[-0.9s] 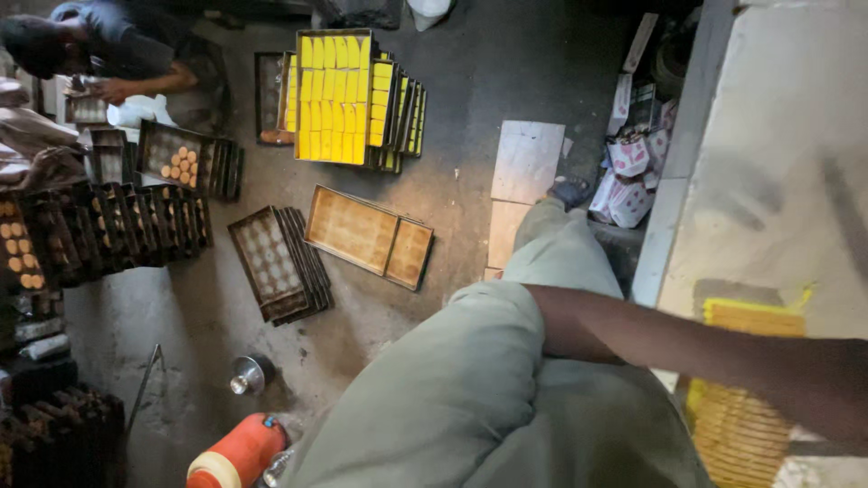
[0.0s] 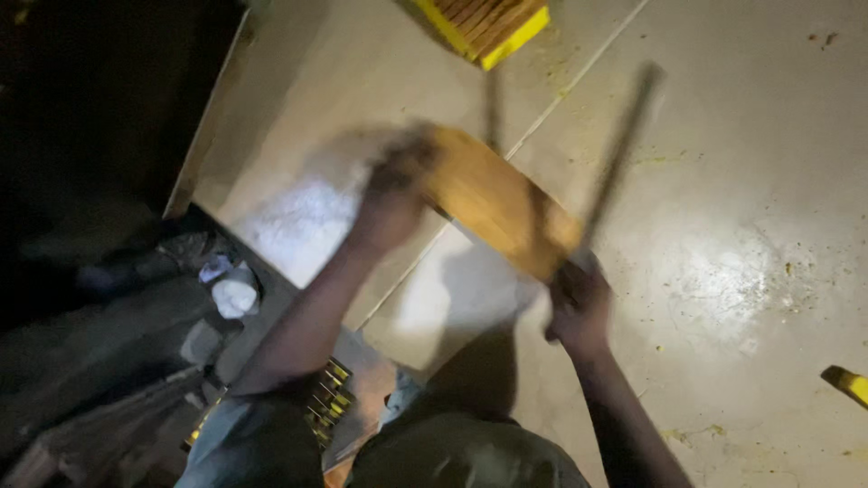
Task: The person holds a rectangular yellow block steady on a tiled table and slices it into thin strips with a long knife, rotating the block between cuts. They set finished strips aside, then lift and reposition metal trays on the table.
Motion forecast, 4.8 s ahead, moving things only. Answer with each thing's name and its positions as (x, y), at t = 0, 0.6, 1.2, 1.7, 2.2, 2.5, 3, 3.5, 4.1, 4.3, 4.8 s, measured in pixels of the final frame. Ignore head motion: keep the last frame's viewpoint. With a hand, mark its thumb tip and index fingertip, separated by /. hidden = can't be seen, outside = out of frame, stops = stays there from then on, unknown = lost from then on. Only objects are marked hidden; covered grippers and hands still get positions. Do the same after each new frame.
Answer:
sliced yellow cake loaf: (495, 201) (401, 18) stops
long knife with wooden handle: (610, 183) (698, 346) outside outside stops
metal baking tray with golden sheet cake: hidden hidden outside outside outside outside outside outside outside (676, 479) (678, 476)
thin knife with black handle: hidden hidden hidden hidden hidden hidden hidden hidden outside outside (833, 441)
left hand: (427, 192)/(437, 152) (483, 313)/(492, 276) outside outside outside outside outside outside (603, 372)/(612, 337) (616, 331)/(618, 299) (618, 325)/(621, 298)
right hand: (551, 278)/(556, 263) (713, 420)/(715, 405) outside outside outside outside outside outside outside outside (704, 366)/(691, 342)

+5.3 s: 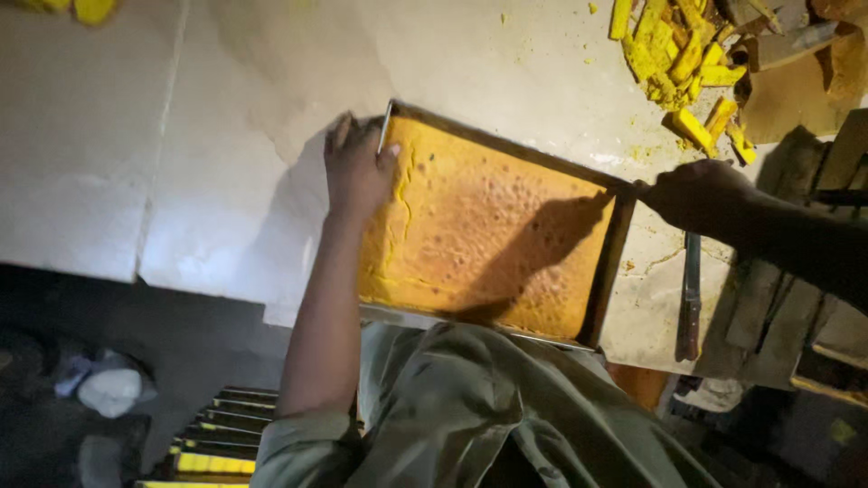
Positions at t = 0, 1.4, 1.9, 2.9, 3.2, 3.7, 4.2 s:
metal baking tray with golden sheet cake: (488, 228) (491, 241) (501, 232) (510, 245) (503, 240) (505, 249) (507, 250)
thin knife with black handle: (739, 194) (630, 315) (519, 355) (420, 289) (372, 295) (534, 305) (669, 314)
left hand: (396, 148)/(385, 121) (378, 193)/(364, 163) (363, 199)/(349, 181) (369, 210)/(362, 182) (386, 137)/(386, 134) (397, 155)/(394, 149) (386, 141)/(394, 115)
right hand: (651, 197)/(635, 185) (621, 361)/(594, 308) (389, 335)/(379, 318) (430, 300)/(436, 245) (385, 232)/(385, 181) (397, 327)/(395, 290) (634, 308)/(650, 290)

